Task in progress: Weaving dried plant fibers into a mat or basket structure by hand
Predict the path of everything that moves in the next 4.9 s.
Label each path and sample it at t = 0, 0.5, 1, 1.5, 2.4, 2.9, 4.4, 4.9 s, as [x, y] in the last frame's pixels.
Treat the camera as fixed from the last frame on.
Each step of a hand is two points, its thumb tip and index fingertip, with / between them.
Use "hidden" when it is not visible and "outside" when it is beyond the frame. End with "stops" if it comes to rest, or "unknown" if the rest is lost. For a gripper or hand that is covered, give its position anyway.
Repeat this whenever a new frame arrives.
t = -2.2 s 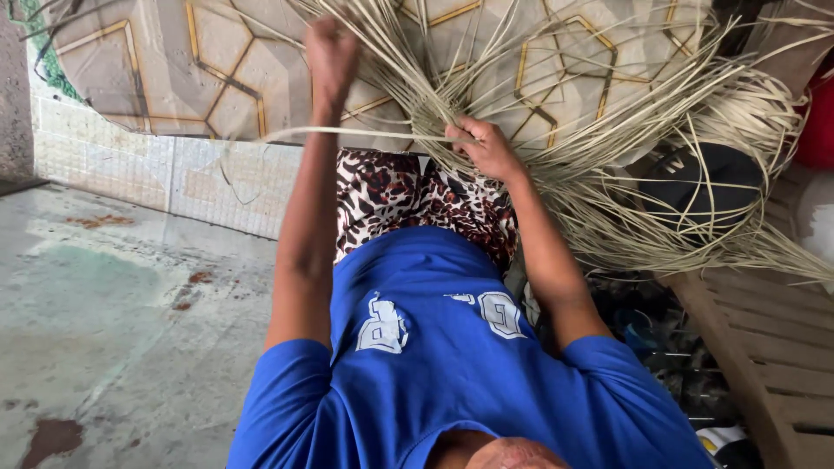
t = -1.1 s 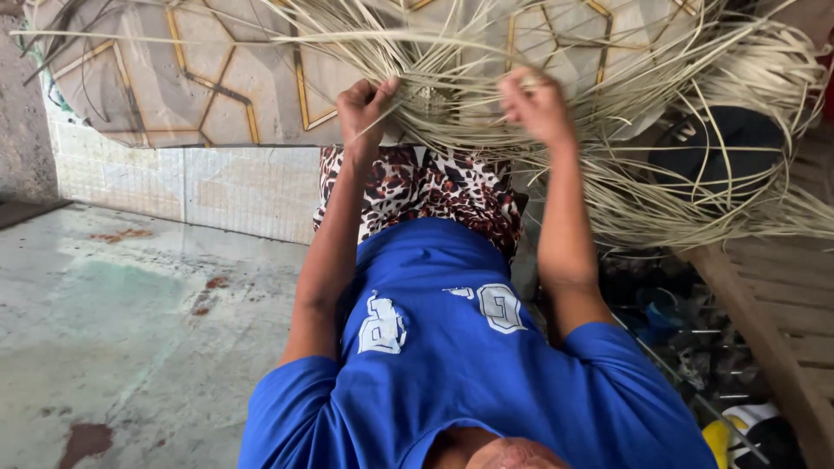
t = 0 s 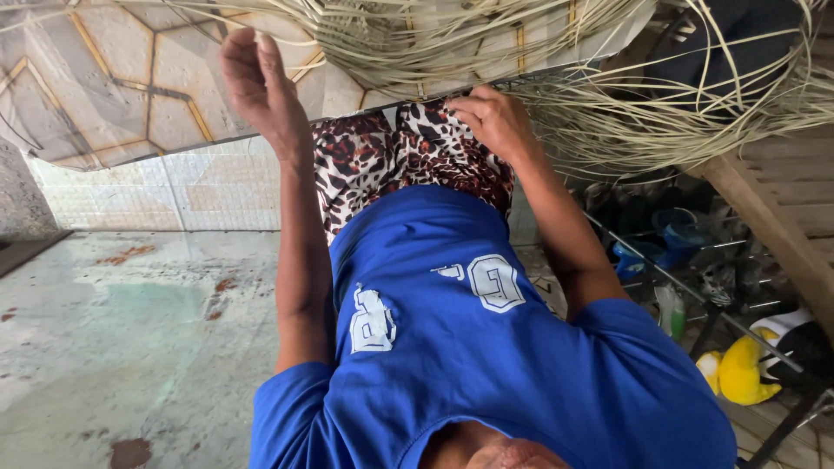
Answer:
single dried fiber strand: hidden [426, 97] [372, 73] [335, 48] [373, 56] hidden [362, 41] [377, 56]
left hand: [268, 41]/[256, 31] [436, 119]/[425, 113] [325, 69]/[339, 94] [217, 72]/[218, 48] [353, 52]/[368, 47] [114, 76]/[115, 56] [279, 141]/[285, 163] [350, 68]/[369, 94]
right hand: [461, 109]/[451, 103] [438, 108]/[434, 103] [403, 65]/[400, 64] [435, 32]/[436, 41] [390, 60]/[387, 60] outside unknown

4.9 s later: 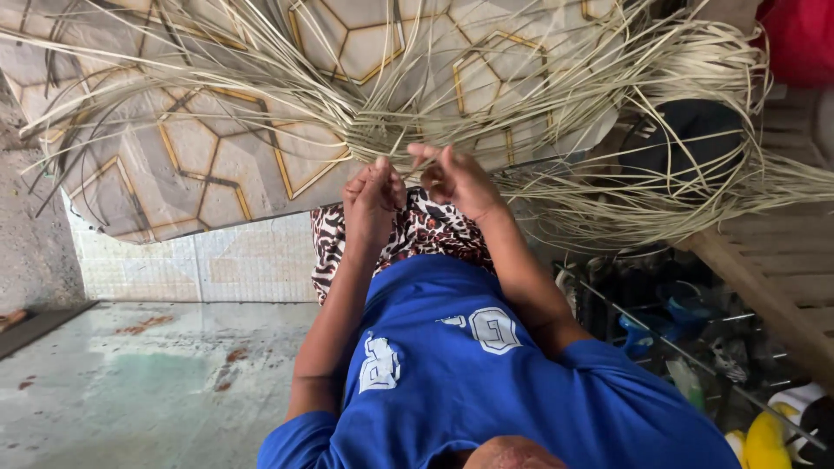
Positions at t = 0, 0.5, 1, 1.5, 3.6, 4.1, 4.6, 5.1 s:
single dried fiber strand: [397, 154] [407, 193] [401, 199] [383, 189] [352, 125] [352, 121] [286, 140] [344, 120]
left hand: [377, 162]/[391, 181] [387, 207]/[390, 231] [370, 268]/[377, 278] [278, 276]/[293, 288] [335, 164]/[344, 160] [348, 138]/[360, 129] [188, 177]/[204, 170] [332, 138]/[335, 141]
right hand: [443, 148]/[413, 145] [419, 155]/[409, 171] [433, 126]/[424, 135] [469, 89]/[461, 96] [501, 38]/[493, 36] [361, 130]/[365, 130] [373, 89]/[379, 95] [360, 100]/[356, 99]

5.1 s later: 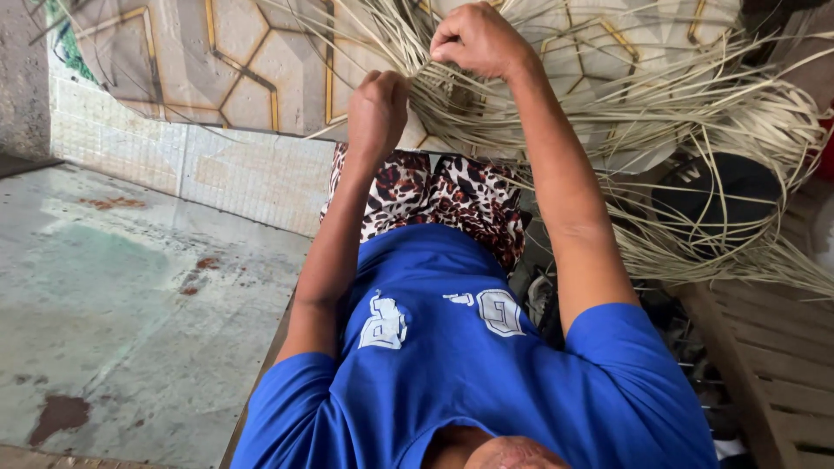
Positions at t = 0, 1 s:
single dried fiber strand: [417, 70] [443, 86]
left hand: [401, 85]/[402, 90] [415, 117]/[419, 119]
right hand: [438, 55]/[434, 52] [484, 43]/[484, 51]

